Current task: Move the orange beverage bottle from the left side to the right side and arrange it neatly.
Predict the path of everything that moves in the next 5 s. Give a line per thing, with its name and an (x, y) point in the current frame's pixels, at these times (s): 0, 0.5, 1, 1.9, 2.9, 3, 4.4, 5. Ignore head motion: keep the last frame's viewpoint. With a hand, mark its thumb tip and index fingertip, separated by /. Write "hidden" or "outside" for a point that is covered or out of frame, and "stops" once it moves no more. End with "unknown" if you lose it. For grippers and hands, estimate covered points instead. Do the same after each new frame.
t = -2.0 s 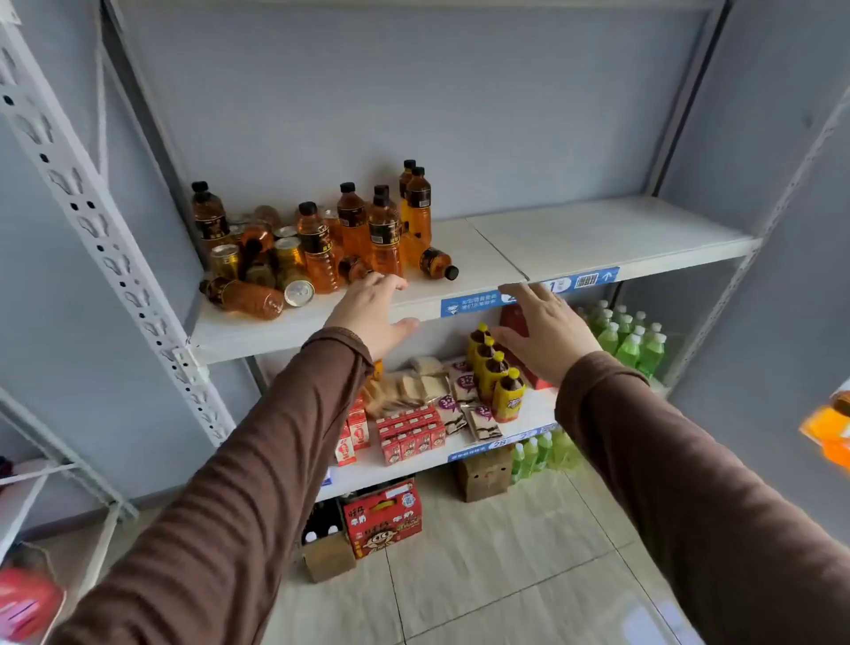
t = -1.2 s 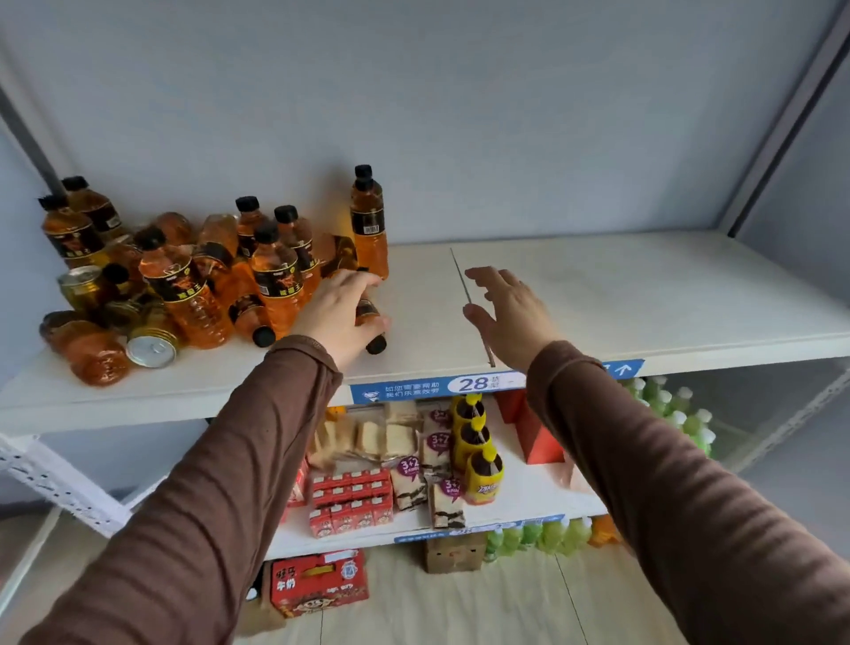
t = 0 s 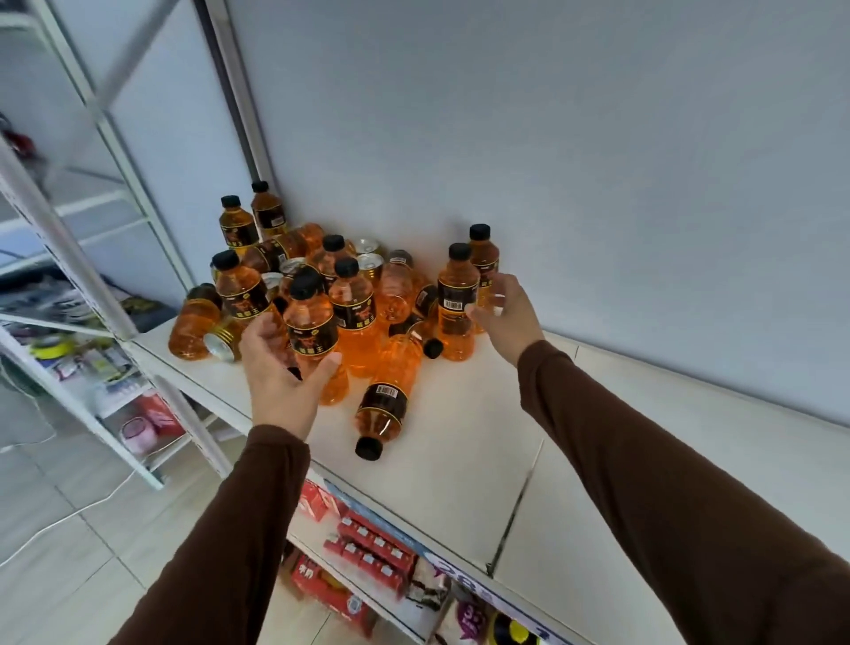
orange drink bottle with black cap: (315, 339) (315, 341) (341, 298) outside outside outside outside outside
orange drink bottle with black cap: (457, 303) (459, 305) (493, 294) outside outside outside outside outside
left hand: (336, 351)/(276, 315) (340, 366)/(316, 341) (368, 333)/(342, 303) outside outside outside outside (601, 595)/(607, 497)
right hand: (468, 306)/(487, 277) (442, 298)/(462, 272) (482, 287)/(508, 269) outside outside outside outside outside/(813, 561)

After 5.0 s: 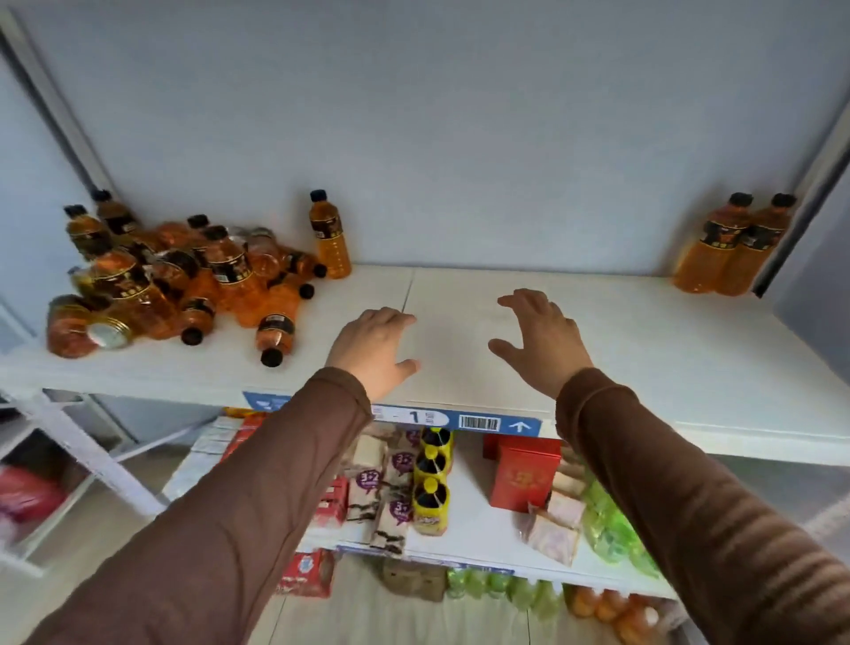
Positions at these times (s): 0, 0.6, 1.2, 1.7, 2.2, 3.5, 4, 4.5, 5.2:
orange drink bottle with black cap: (133, 291) (133, 291) (133, 291) (132, 289) (103, 271) (583, 337) (718, 307) (749, 275) (728, 260)
orange drink bottle with black cap: (235, 277) (235, 277) (235, 277) (233, 281) (211, 268) (689, 373) outside (841, 281) (775, 258)
left hand: (419, 357)/(414, 312) (209, 343)/(198, 305) (128, 317)/(95, 287) (152, 304)/(136, 292) (122, 292)/(123, 273) (591, 376)/(573, 335) (728, 338)/(700, 305) (763, 296)/(732, 272) (740, 278)/(718, 262)
right hand: (492, 342)/(502, 301) (279, 320)/(289, 283) (213, 272)/(240, 233) (207, 273)/(241, 244) (185, 256)/(221, 234) (680, 363)/(728, 332) (837, 311)/outside (821, 268)/outside (760, 248)/(787, 234)

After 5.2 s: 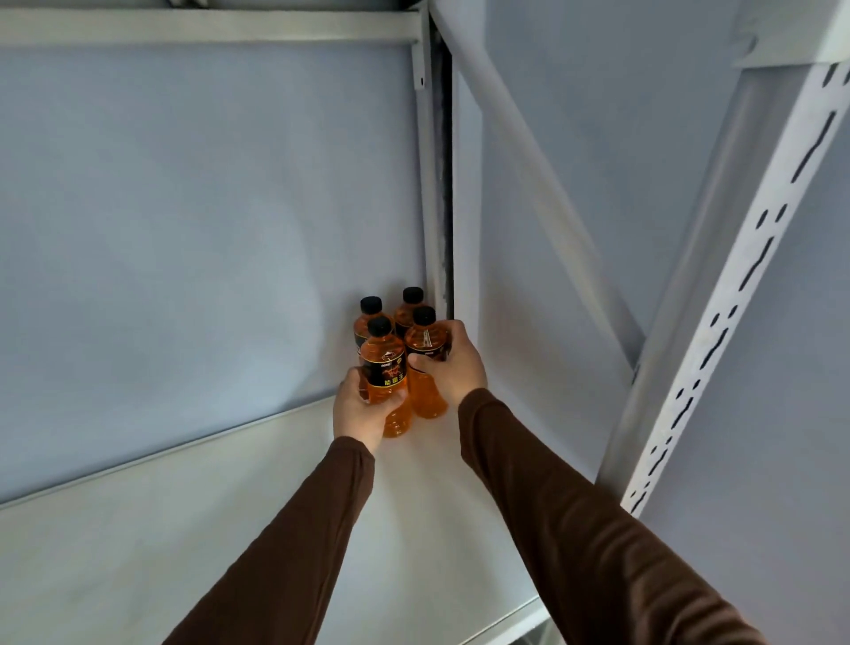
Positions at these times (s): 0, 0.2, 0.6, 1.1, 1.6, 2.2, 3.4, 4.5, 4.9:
left hand: (406, 391)/(381, 377) (406, 388)/(380, 374) (406, 389)/(380, 372) (359, 442)/(329, 396) outside outside outside unknown
right hand: (410, 354)/(431, 330) (408, 350)/(428, 325) (409, 355)/(430, 325) (399, 340)/(431, 298) (89, 566)/(108, 476) outside outside outside outside

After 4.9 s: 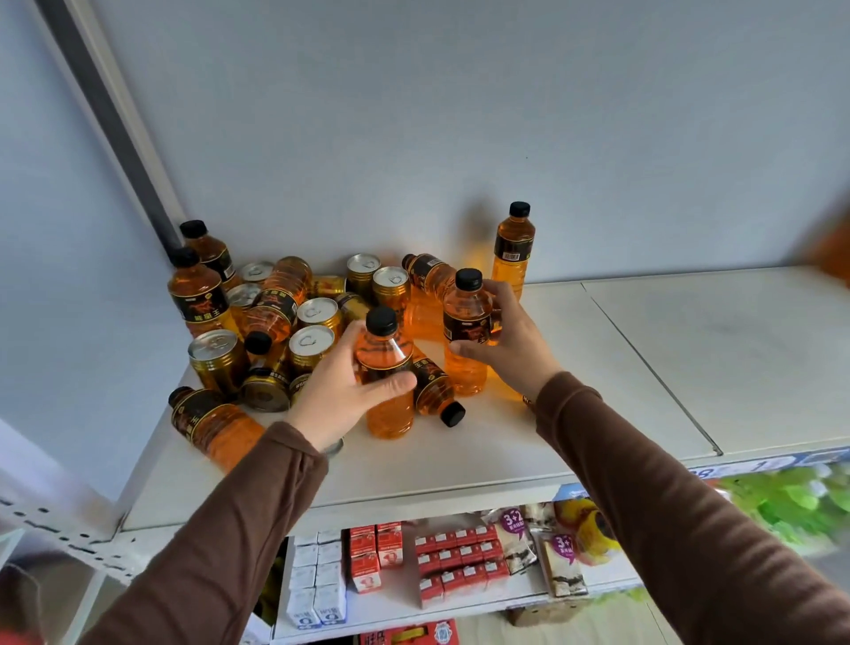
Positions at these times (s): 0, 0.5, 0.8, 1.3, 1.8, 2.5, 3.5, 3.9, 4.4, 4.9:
orange drink bottle with black cap: (386, 374) (411, 385) (414, 386) (517, 351) outside outside outside outside stops
orange drink bottle with black cap: (466, 332) (468, 333) (467, 334) (625, 321) outside outside outside outside outside outside
left hand: (415, 373)/(396, 332) (411, 426)/(399, 371) (428, 432)/(410, 384) (547, 413)/(518, 346) outside outside outside outside outside outside
right hand: (449, 343)/(477, 284) (454, 336)/(475, 284) (453, 331)/(471, 290) (627, 316)/(646, 280) outside outside outside outside outside outside

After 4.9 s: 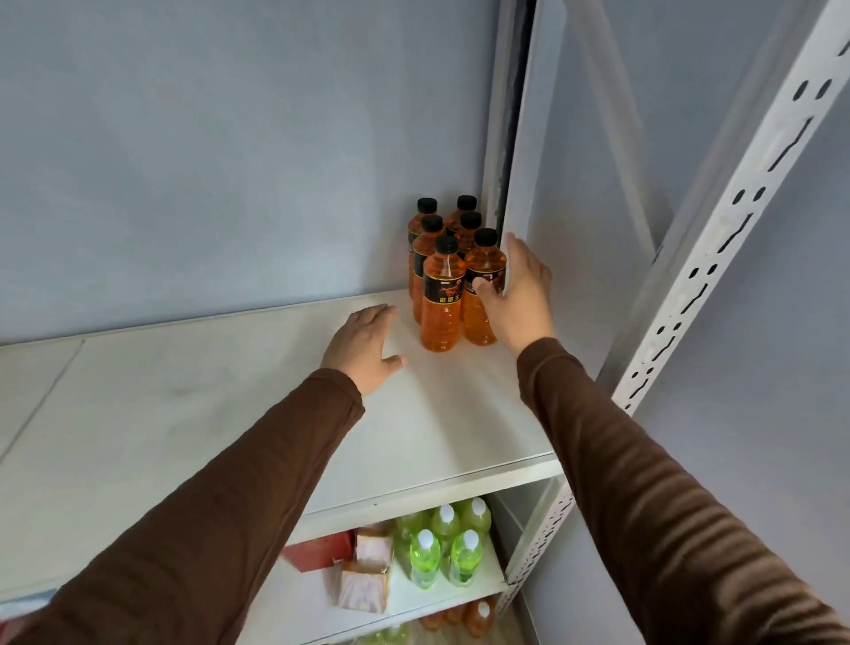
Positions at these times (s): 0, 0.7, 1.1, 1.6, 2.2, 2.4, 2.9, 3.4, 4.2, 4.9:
orange drink bottle with black cap: outside outside outside outside outside outside outside outside outside (227, 444)
orange drink bottle with black cap: outside outside outside outside outside outside outside outside outside (336, 453)
left hand: (403, 353)/(390, 302) outside outside outside outside outside outside outside outside (202, 513)/(238, 436)
right hand: (482, 279)/(513, 234) (61, 475)/(78, 404) outside outside outside outside outside outside outside (281, 454)/(330, 404)

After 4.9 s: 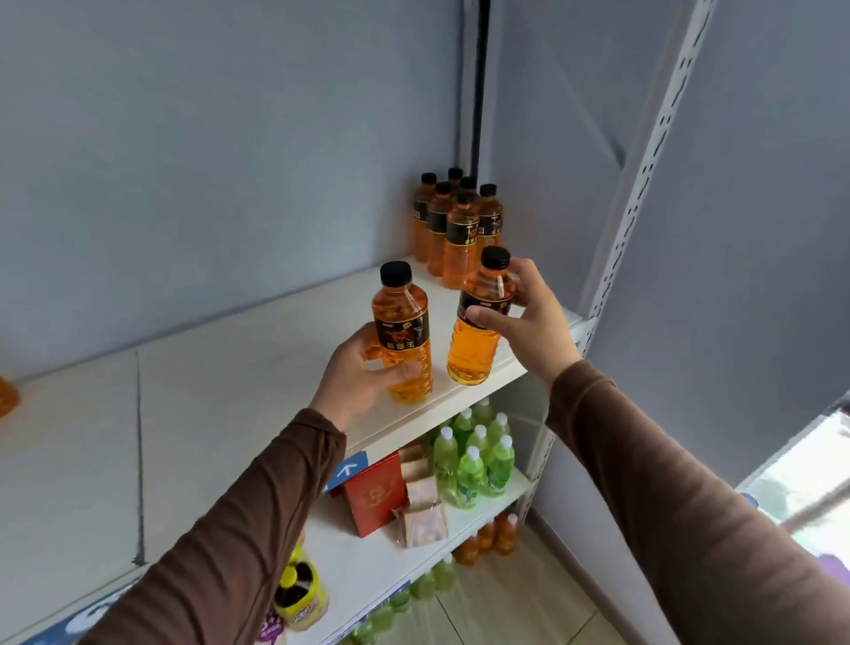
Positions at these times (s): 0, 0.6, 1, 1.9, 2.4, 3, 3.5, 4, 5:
orange drink bottle with black cap: (404, 332) (478, 266) (487, 257) (480, 253) (482, 253) (482, 253) hidden hidden hidden
orange drink bottle with black cap: (481, 317) (528, 242) (515, 245) (506, 245) (510, 229) (510, 229) hidden hidden hidden
left hand: (421, 365)/(404, 329) (495, 285)/(474, 264) (500, 272)/(478, 255) (494, 271)/(466, 253) (453, 308)/(434, 272) (222, 431)/(181, 381) (11, 496)/outside outside outside
right hand: (469, 307)/(491, 269) (522, 236)/(532, 207) (510, 236)/(515, 208) (507, 235)/(509, 203) (505, 234)/(508, 192) (269, 392)/(257, 345) (96, 434)/(86, 381) outside outside

